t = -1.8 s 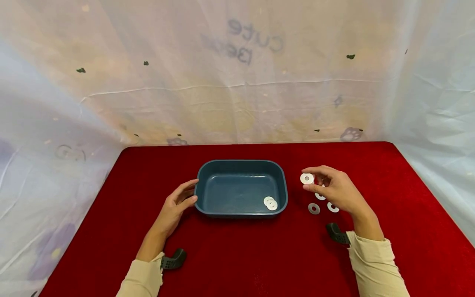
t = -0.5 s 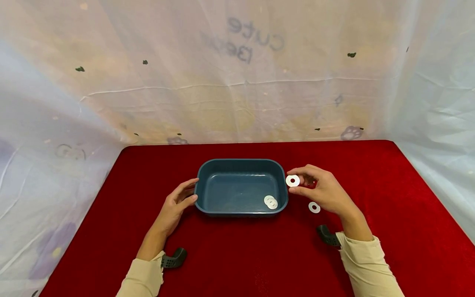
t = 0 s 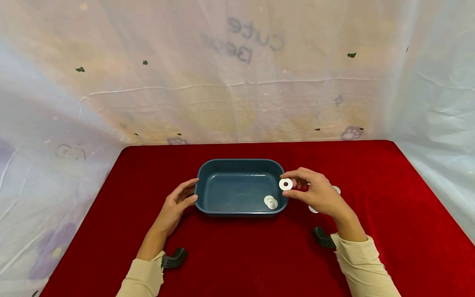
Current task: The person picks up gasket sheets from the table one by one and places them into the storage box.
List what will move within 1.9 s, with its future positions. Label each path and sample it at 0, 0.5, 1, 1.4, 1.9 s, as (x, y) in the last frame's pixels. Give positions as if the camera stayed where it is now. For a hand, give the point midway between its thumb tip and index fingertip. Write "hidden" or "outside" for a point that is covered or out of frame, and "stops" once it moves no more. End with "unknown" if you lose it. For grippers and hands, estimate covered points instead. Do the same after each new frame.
silver ring gasket: (286, 184) (280, 188) (275, 191) (268, 203) (268, 203)
right hand: (280, 187) (274, 192) (270, 196) (269, 196) unknown

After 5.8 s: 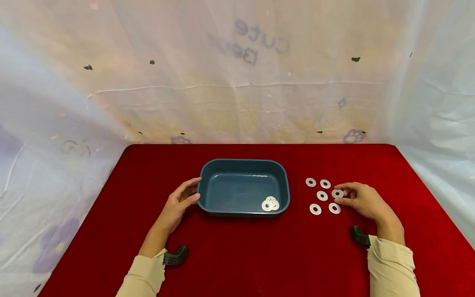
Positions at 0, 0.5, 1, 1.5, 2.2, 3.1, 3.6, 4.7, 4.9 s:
silver ring gasket: (338, 194) (337, 193) (337, 190) (333, 184) (324, 182) (317, 180) (315, 179) (311, 179) (309, 179)
right hand: (334, 196) (333, 195) (332, 192) (328, 187) (320, 184) (313, 183) (312, 181) (308, 181) (306, 182)

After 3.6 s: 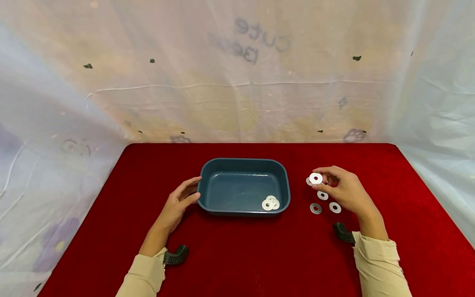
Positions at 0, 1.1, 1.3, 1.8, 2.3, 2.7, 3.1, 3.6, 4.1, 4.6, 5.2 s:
silver ring gasket: (315, 178) (312, 178) (310, 178) (302, 181) (292, 185) (287, 187) (286, 187) (274, 190) stops
right hand: (312, 181) (308, 180) (307, 181) (298, 184) (288, 188) (283, 191) (281, 190) (283, 186) (298, 181) (312, 180) (323, 185)

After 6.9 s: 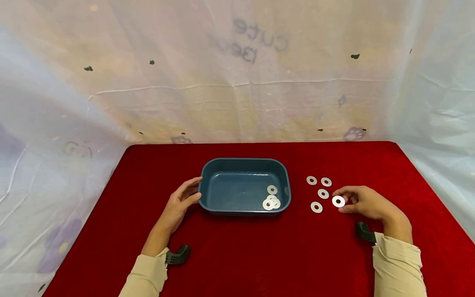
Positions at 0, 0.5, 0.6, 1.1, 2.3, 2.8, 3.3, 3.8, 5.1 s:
silver ring gasket: (338, 201) (337, 198) (337, 197) (336, 188) (332, 182) (332, 182) (331, 182) (329, 180) (326, 178)
right hand: (334, 205) (334, 202) (333, 200) (332, 192) (328, 186) (327, 186) (326, 185) (325, 184) (323, 182)

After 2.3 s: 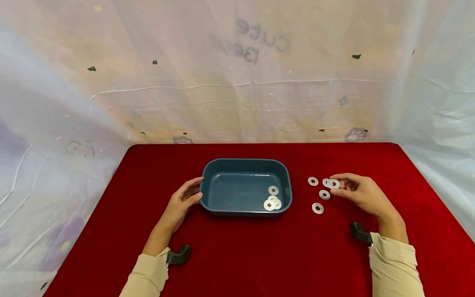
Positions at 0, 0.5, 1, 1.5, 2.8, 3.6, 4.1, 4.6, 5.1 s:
silver ring gasket: (333, 184) (333, 184) (332, 183) (330, 182) (328, 180) (324, 180) (320, 182) (317, 182) (313, 183)
right hand: (329, 188) (328, 187) (327, 186) (326, 185) (324, 184) (321, 184) (317, 184) (314, 185) (310, 186)

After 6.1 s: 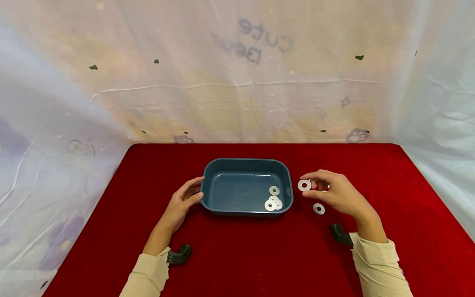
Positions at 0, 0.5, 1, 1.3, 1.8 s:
silver ring gasket: (304, 186) (299, 189) (295, 190) (294, 190) hidden
right hand: (300, 189) (295, 192) (291, 195) (290, 195) unknown

